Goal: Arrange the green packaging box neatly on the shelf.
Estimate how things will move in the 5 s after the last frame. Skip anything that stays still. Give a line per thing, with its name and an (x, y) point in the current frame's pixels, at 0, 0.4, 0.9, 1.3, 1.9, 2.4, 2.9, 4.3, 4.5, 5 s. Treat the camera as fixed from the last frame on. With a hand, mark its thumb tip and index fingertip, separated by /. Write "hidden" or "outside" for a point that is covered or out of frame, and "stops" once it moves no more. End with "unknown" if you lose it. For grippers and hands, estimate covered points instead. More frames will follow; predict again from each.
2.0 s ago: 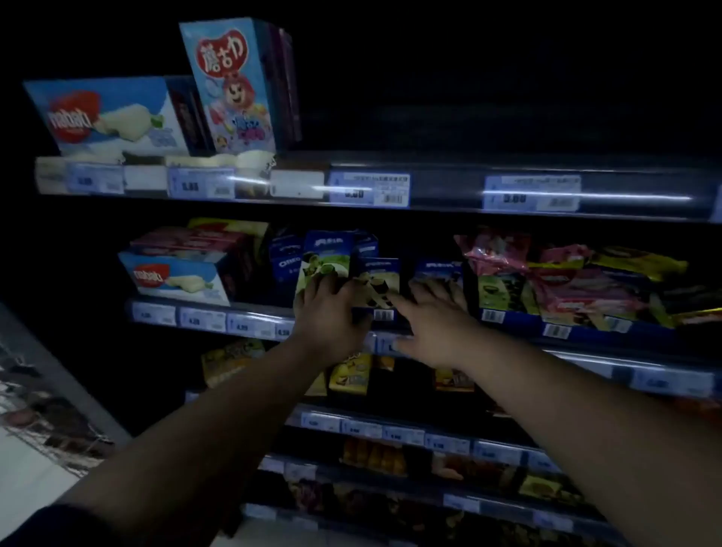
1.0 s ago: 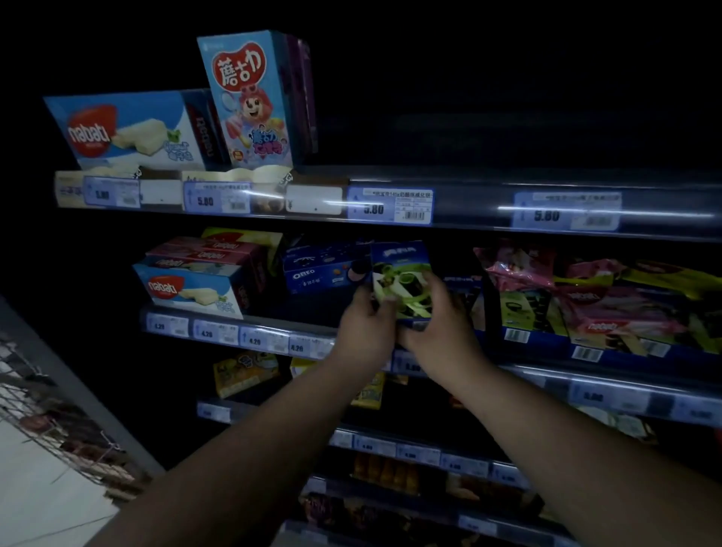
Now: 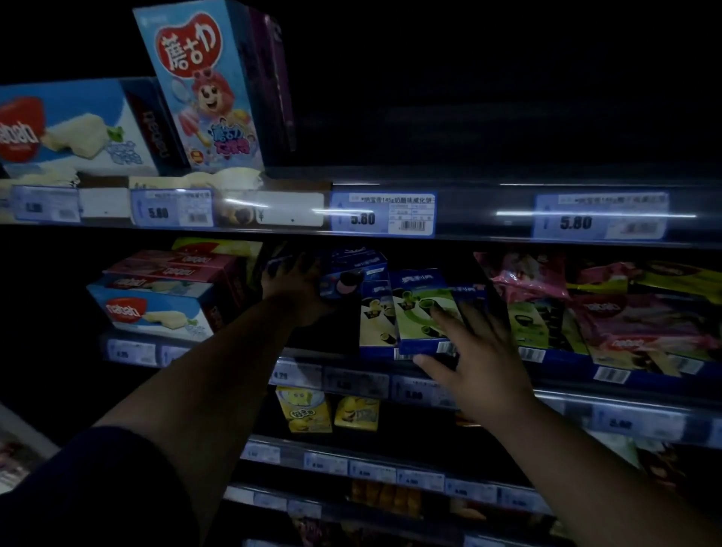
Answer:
green and blue Oreo wafer roll box: (425, 312) (432, 307) (502, 311) (501, 309) (502, 311) (506, 318) (583, 330) (590, 316) (595, 307) (609, 309)
cream and blue Oreo wafer roll box: (378, 319) (376, 313) (440, 318) (439, 312) (440, 314) (451, 327) (458, 323) (447, 327) stops
blue Oreo cookie boxes: (329, 274) (317, 279) (321, 293) (315, 290) (310, 310) (286, 313) stops
cream and blue Oreo wafer roll box: (624, 362) (624, 362) (624, 362) (624, 362) (624, 362) (624, 362) (624, 362) outside outside outside
left hand: (343, 300)/(320, 252) (330, 309)/(314, 258) (316, 329)/(310, 274) (378, 311)/(350, 248) (374, 339)/(349, 287) (381, 332)/(374, 306) (482, 397)/(484, 334) (654, 431)/(639, 353) (631, 372)/(615, 333) (645, 314)/(688, 324)
right hand: (415, 355)/(431, 312) (349, 362)/(353, 323) (438, 363)/(434, 346) (436, 359)/(432, 343) (438, 364)/(431, 346) (480, 356)/(507, 318) (556, 387)/(603, 350) (674, 366)/(693, 355) (645, 372)/(706, 352) outside

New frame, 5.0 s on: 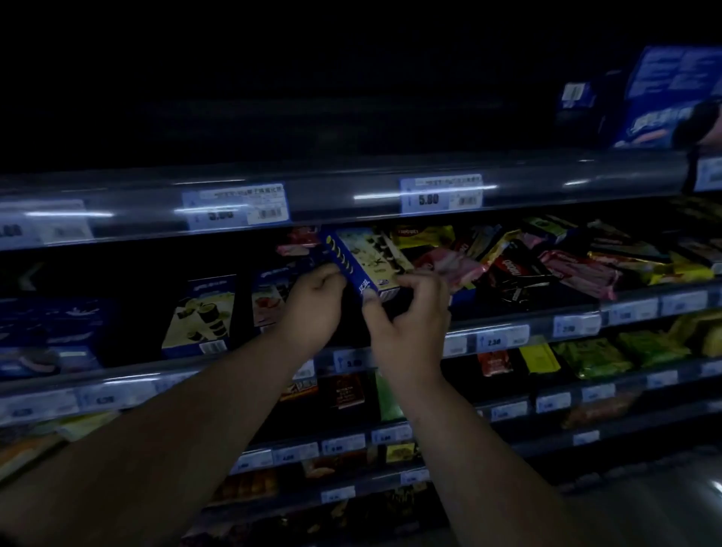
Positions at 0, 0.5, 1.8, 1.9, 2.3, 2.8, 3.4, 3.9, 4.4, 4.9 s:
green and blue Oreo wafer roll box: (332, 276) (338, 276) (338, 276) (338, 276) (338, 276) (353, 269) (342, 271) (334, 268) (259, 304) (236, 306)
cream and blue Oreo wafer roll box: (201, 317) hidden (189, 346) (186, 351) (167, 356) (159, 353) stops
pink and blue Oreo wafer roll box: (272, 300) (272, 300) (272, 300) (272, 300) (271, 292) (276, 292) (268, 295) (273, 273) (163, 283) (204, 278)
green and blue Oreo wafer roll box: (312, 294) (312, 294) (312, 294) (312, 294) (312, 294) (312, 294) (312, 294) (326, 298) (251, 341) hidden
cream and blue Oreo wafer roll box: (368, 261) (198, 323) (188, 304) (186, 309) (171, 314) (149, 316) stops
left hand: (340, 276)/(362, 279) (170, 304)/(177, 294) (168, 338)/(162, 327) (160, 342)/(154, 326) (155, 343)/(135, 301) (308, 334)/(302, 289) (311, 313)/(287, 307) (296, 309)/(282, 279) (178, 317)/(154, 292) (208, 327)/(190, 307)
right hand: (367, 293)/(398, 283) (210, 347)/(195, 318) (195, 341)/(216, 291) (197, 348)/(214, 299) (223, 341)/(229, 295) (344, 304)/(372, 282) (321, 307)/(355, 273) (311, 304)/(348, 272) (235, 347)/(275, 307) (230, 315)/(232, 304)

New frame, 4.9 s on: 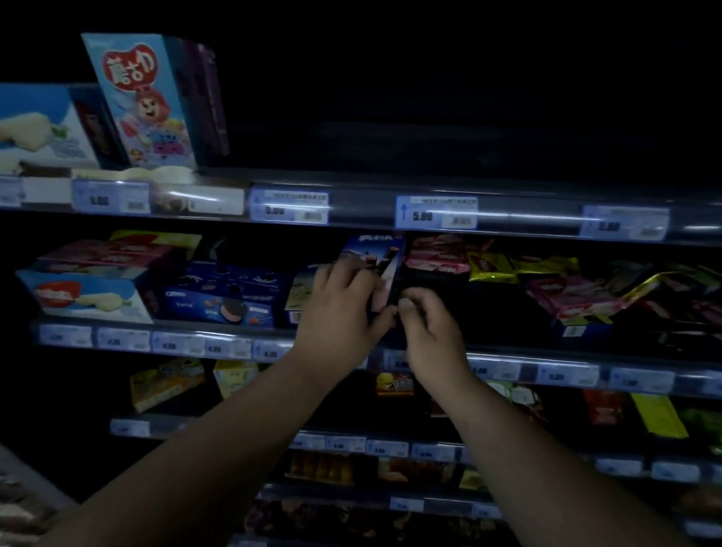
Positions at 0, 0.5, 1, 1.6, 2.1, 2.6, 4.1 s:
green and blue Oreo wafer roll box: (395, 296) (379, 293) (379, 286) (384, 308) stops
pink and blue Oreo wafer roll box: (371, 268) (465, 310) (428, 306) (446, 304) (444, 300) (440, 298) (459, 304)
green and blue Oreo wafer roll box: (584, 323) (584, 323) (584, 323) (570, 309) (559, 298) (479, 289) (370, 278)
pink Nabati wafer pack: (572, 297) (572, 297) (572, 297) (569, 293) (499, 274) stops
left hand: (386, 308)/(372, 289) (435, 336)/(432, 298) (403, 332)/(404, 308) (470, 339)/(457, 320) (465, 333)/(458, 314) (452, 334)/(456, 320) (352, 317)/(348, 283)
right hand: (399, 302)/(396, 294) (473, 312)/(483, 299) (434, 328)/(430, 308) (557, 318)/(582, 293) (543, 323)/(589, 300) (464, 330)/(502, 310) (376, 312)/(399, 275)

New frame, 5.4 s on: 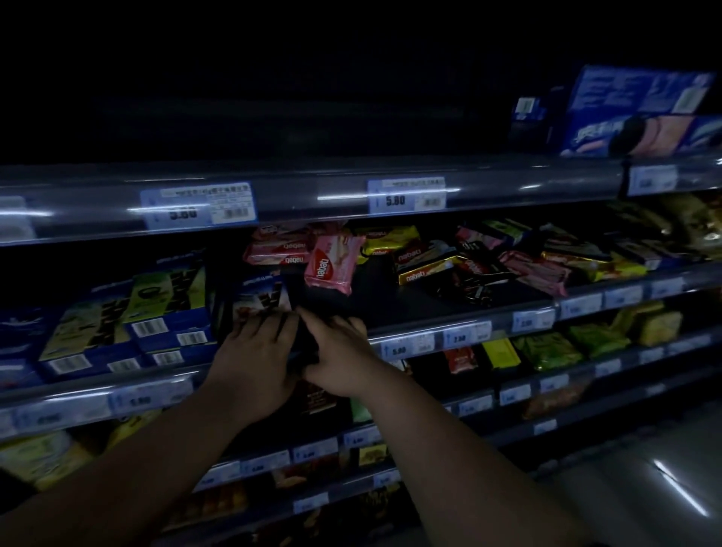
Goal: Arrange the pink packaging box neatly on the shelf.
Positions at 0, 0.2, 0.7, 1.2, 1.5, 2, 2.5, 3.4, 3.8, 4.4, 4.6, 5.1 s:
pink Nabati wafer pack: (334, 262) (334, 262) (329, 259) (366, 289) (360, 290) (352, 306) (347, 307) (353, 288) (351, 288) (357, 295) (366, 293) (358, 318)
pink Nabati wafer pack: (536, 272) (536, 272) (536, 272) (536, 272) (536, 272) (536, 272) (536, 272) (536, 272) (536, 272) (536, 272) (535, 272) (547, 254)
left hand: (299, 376)/(288, 321) (301, 368)/(295, 309) (280, 356)/(282, 309) (291, 379)/(285, 309) (294, 377)/(285, 309) (292, 387)/(282, 317) (330, 389)/(322, 325) (340, 357)/(346, 287) (383, 357)/(361, 296) (397, 335)/(366, 309) (411, 330)/(375, 306) (553, 290)/(550, 249)
right hand: (302, 367)/(299, 300) (296, 366)/(289, 303) (306, 293)/(320, 252) (334, 304)/(361, 284) (325, 315)/(343, 293) (376, 320)/(361, 308) (360, 337)/(363, 306) (347, 339)/(354, 299) (373, 340)/(363, 313) (475, 262)/(469, 245) (533, 244)/(536, 244) (555, 276)/(581, 253)

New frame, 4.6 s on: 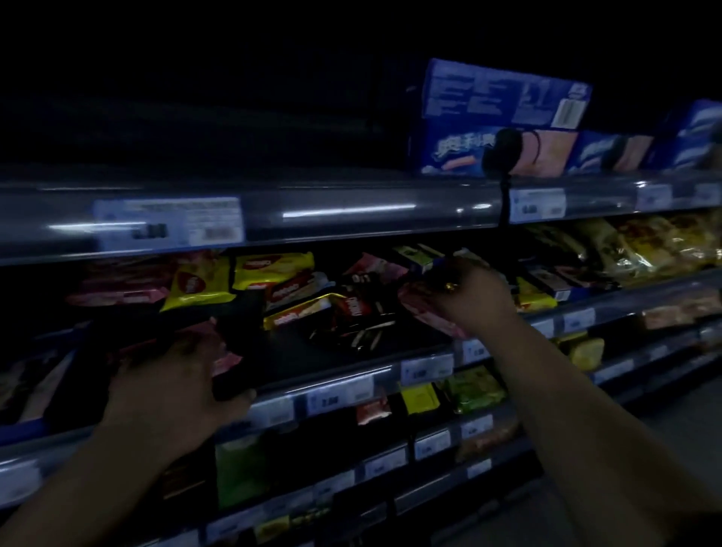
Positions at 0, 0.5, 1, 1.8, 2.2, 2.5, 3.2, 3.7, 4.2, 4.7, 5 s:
pink Nabati wafer pack: (175, 355) (146, 400) stops
pink Nabati wafer pack: (434, 308) (448, 287) (272, 293) (163, 360) (137, 377) stops
pink Nabati wafer pack: (376, 270) (376, 270) (376, 270) (376, 270) (376, 270) (383, 268) (394, 294) (399, 313) (391, 266) (141, 300) (133, 352)
left hand: (251, 400)/(219, 363) (439, 336)/(438, 284) (253, 342)/(234, 256) (123, 404)/(120, 367) (235, 370)/(240, 292) (362, 342)/(357, 278) (366, 332)/(358, 298) (388, 340)/(383, 318) (378, 325)/(361, 256) (100, 347)/(58, 286) (107, 415)/(64, 348)
right hand: (416, 280)/(428, 277) (450, 315)/(480, 286) (289, 341)/(305, 275) (186, 400)/(179, 339) (225, 372)/(229, 275) (377, 280)/(374, 255) (410, 323)/(402, 291) (422, 337)/(425, 288) (394, 306)/(416, 255) (124, 337)/(155, 272) (136, 407)/(151, 323)

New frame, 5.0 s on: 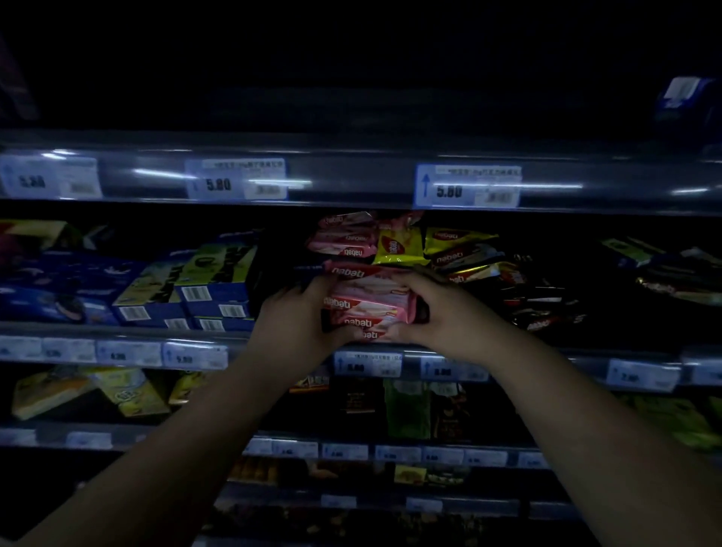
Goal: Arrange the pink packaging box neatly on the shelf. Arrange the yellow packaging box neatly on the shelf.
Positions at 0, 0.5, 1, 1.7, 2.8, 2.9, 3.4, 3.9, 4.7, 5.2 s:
pink Nabati wafer pack: (368, 291) (383, 291) (374, 286) stops
dark brown Nabati wafer packs: (500, 280) (500, 280) (520, 286) (563, 284) (645, 285) stops
yellow Nabati wafer pack: outside outside outside outside outside outside (607, 282) (489, 309) (492, 317) (492, 317)
yellow Nabati wafer pack: (457, 240) (457, 240) (457, 240) (457, 240) (457, 240) (457, 240) (457, 240) (457, 240) (469, 256) (486, 251)
left hand: (366, 331)/(338, 276) (370, 322)/(331, 271) (511, 339)/(508, 294) (576, 291)/(549, 251) outside outside (596, 335)/(607, 296) (499, 361)/(487, 331) (496, 362)/(487, 316) (499, 360)/(493, 316)
right hand: (384, 331)/(390, 270) (397, 317)/(409, 260) (520, 333)/(547, 269) (566, 316)/(576, 272) outside outside (626, 322)/(630, 303) (517, 330)/(512, 333) (482, 280)/(479, 250) (500, 285)/(516, 234)

